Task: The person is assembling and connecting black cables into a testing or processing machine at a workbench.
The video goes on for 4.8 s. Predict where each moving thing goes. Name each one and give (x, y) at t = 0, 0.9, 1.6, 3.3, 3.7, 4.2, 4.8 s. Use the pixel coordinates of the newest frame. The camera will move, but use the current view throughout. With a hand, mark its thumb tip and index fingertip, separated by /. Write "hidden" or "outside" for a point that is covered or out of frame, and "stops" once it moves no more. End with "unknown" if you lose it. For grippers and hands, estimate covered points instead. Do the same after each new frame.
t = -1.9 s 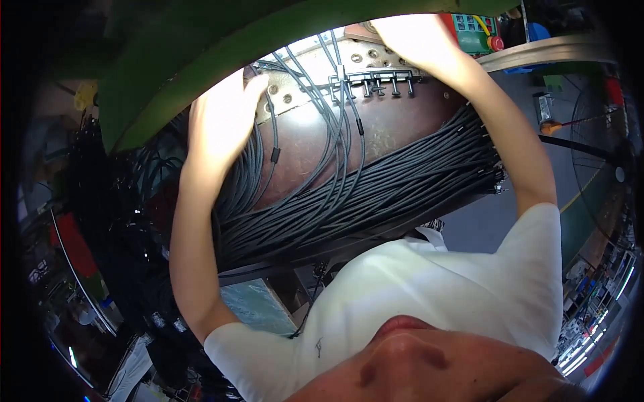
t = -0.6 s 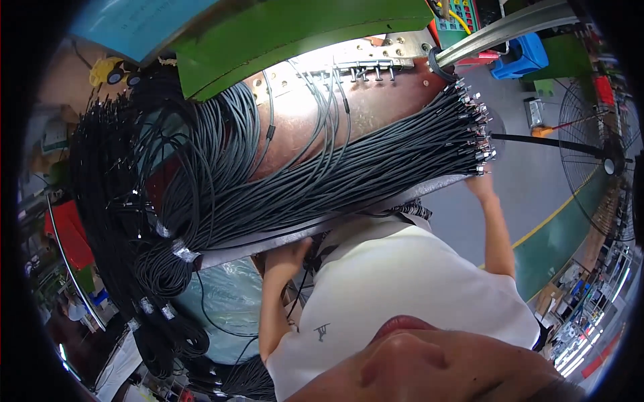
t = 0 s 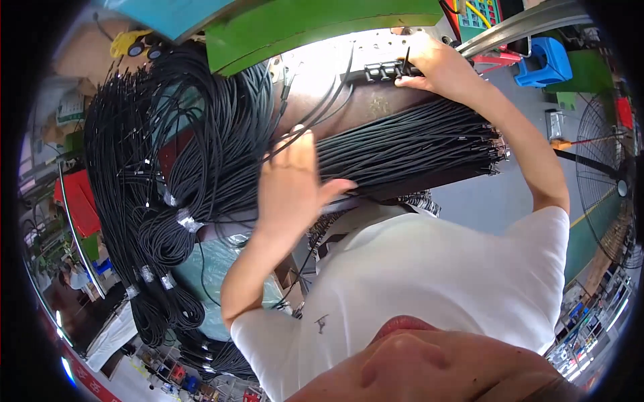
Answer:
slotted metal fixture bar: (377, 70) (408, 78) (388, 101) (391, 100) (381, 105) (384, 106) (390, 104)
bunch of four black cables: hidden hidden (382, 148) (368, 154) (367, 142) (373, 140) (383, 137)
left hand: (352, 183)/(321, 130) (368, 175)/(353, 170) (393, 162)/(409, 160) (376, 154)/(383, 160) (365, 151)/(393, 163) (373, 146)/(397, 161) (380, 141)/(404, 160)
right hand: (395, 77)/(400, 49) (520, 115)/(522, 108) (402, 102)/(400, 93) (391, 132)/(388, 129) (391, 107)/(392, 101) (390, 110)/(393, 104) (406, 104)/(402, 96)

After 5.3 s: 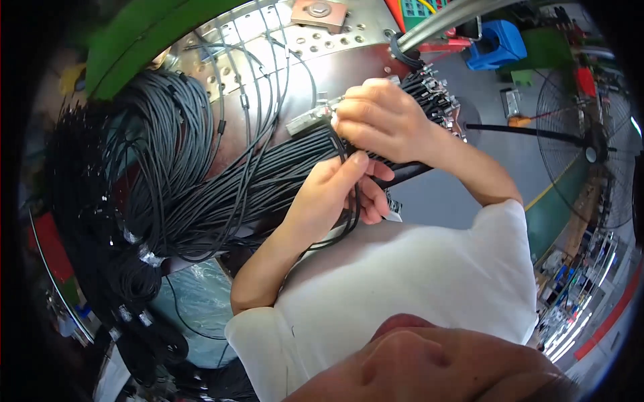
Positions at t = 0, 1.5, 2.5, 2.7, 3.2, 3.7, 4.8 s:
bunch of four black cables: (262, 116) (284, 80) hidden hidden hidden hidden hidden
bunch of four black cables: (344, 151) (367, 138) (366, 146) (352, 152) (233, 94) (263, 74) (268, 132)
left hand: (356, 153)/(379, 171) (274, 26)/(298, 29) (130, 166)/(150, 167) (303, 147)/(320, 152) (218, 14)/(234, 21) (226, 33)/(232, 16) (212, 61)/(196, 35)
right hand: (355, 121)/(349, 113) (318, 6)/(310, 2) (350, 96)/(347, 80) (342, 103)/(329, 90) (258, 9)/outside (256, 28)/(249, 14) (316, 24)/(311, 5)

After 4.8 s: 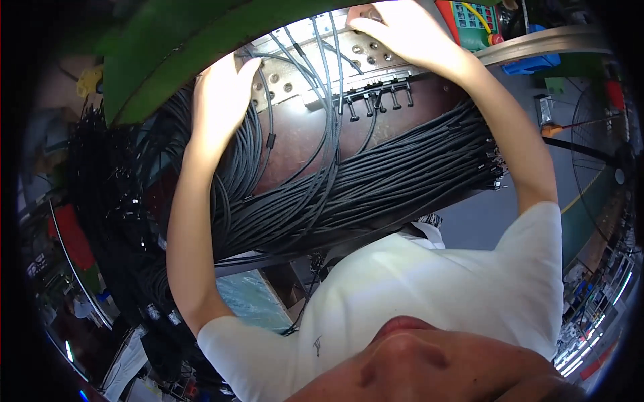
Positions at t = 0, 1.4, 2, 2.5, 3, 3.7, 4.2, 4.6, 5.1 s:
black plastic molding runner: (374, 98) (374, 98) (374, 98) (374, 98) (374, 98) (374, 98) (331, 143) (365, 186) (537, 138)
tied looped black cable bundle: (236, 161) (236, 161) (203, 146) (92, 259) hidden (110, 226) stops
left hand: (252, 71)/(230, 39) (236, 280)/(234, 254) (165, 239)/(149, 220) unknown
right hand: (368, 32)/(361, 9) (451, 242)/(444, 232) (245, 255)/(197, 258) (205, 302)/(174, 290) (67, 274)/(58, 249) (361, 128)/(343, 92) (373, 119)/(369, 103) (398, 156)/(378, 134) (532, 132)/(530, 122)

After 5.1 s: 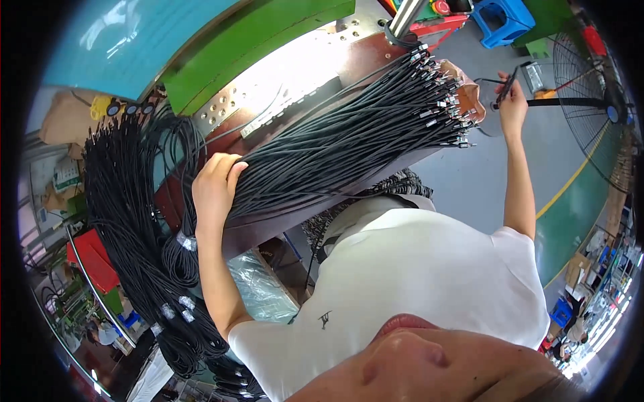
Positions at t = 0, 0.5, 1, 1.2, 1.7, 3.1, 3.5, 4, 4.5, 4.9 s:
slotted metal fixture bar: (292, 107) (292, 107) (292, 107) (297, 106) (326, 105) (315, 107) (297, 113) (315, 107) (315, 103) (324, 97)
bunch of four black cables: hidden hidden (384, 137) (331, 138) (314, 160) (322, 144) (329, 144) (334, 128) (331, 123) (346, 136)
left hand: (243, 164)/(234, 156) (306, 164)/(284, 159) (384, 143)/(401, 156) (331, 144)/(349, 141) (296, 156)/(311, 147) (287, 145)/(317, 150) (308, 142)/(337, 155) (314, 121)/(347, 137) (314, 113)/(346, 128) (288, 130)/(288, 111)
right hand: (502, 83)/(497, 75) (489, 78)/(486, 76) (337, 77)/(327, 63) (315, 102)/(299, 87) (335, 100)/(326, 94) (322, 108)/(316, 102) (325, 111)/(305, 105) (346, 90)/(341, 85) (342, 87)/(334, 79) (351, 87)/(347, 80)

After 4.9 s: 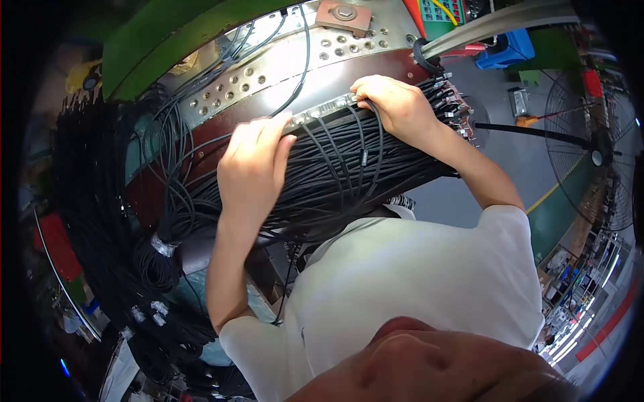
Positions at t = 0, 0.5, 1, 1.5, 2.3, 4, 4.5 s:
slotted metal fixture bar: hidden hidden hidden (285, 69) (293, 84) stops
black plastic molding runner: hidden hidden hidden (290, 74) (296, 96) stops
bunch of four black cables: (240, 48) (240, 48) (297, 55) hidden hidden hidden hidden
bunch of four black cables: (347, 151) (347, 151) (345, 157) (345, 157) (279, 95) (313, 97) (313, 97)
left hand: (292, 141)/(295, 120) (282, 116)/(280, 98) (282, 14)/(315, 16) (62, 231)/(73, 221) (254, 16)/(255, 25) (276, 254)/(270, 244) (266, 234)/(259, 222)
right hand: (362, 101)/(360, 92) (363, 88)/(355, 80) (312, 1)/outside (324, 54)/(320, 41) (288, 16)/(284, 13) (455, 156)/(463, 138) (425, 166)/(425, 150)

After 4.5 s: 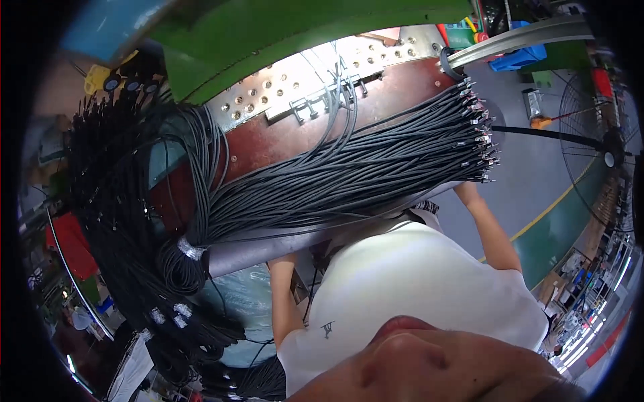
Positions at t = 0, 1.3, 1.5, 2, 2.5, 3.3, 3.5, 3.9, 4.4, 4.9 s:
slotted metal fixture bar: (324, 95) (324, 95) (324, 95) (324, 95) (375, 97) (383, 127) (374, 126) (370, 129) stops
black plastic molding runner: (328, 103) hidden hidden (505, 109) hidden hidden hidden hidden hidden hidden
bunch of four black cables: (340, 100) (295, 104) (311, 110) (345, 115) stops
bunch of four black cables: hidden hidden hidden hidden hidden (392, 153) (356, 168) (348, 164) (348, 164) (357, 159)
left hand: (292, 235)/(285, 223) (270, 107)/(260, 98) (297, 112)/(295, 107) (269, 171)/(265, 161) (297, 179)/(291, 170) (392, 159)/(408, 163) (363, 170)/(380, 169) (350, 170)/(371, 168) (350, 169)/(373, 170) (327, 157)/(354, 150)
right hand: (448, 170)/(449, 155) (352, 59)/(340, 58) (353, 61)/(339, 48) (508, 105)/(510, 89) (394, 96)/(381, 79) (418, 137)/(410, 122) (398, 131)/(388, 121) (364, 147)/(353, 141) (371, 147)/(360, 135) (375, 132)/(372, 125)

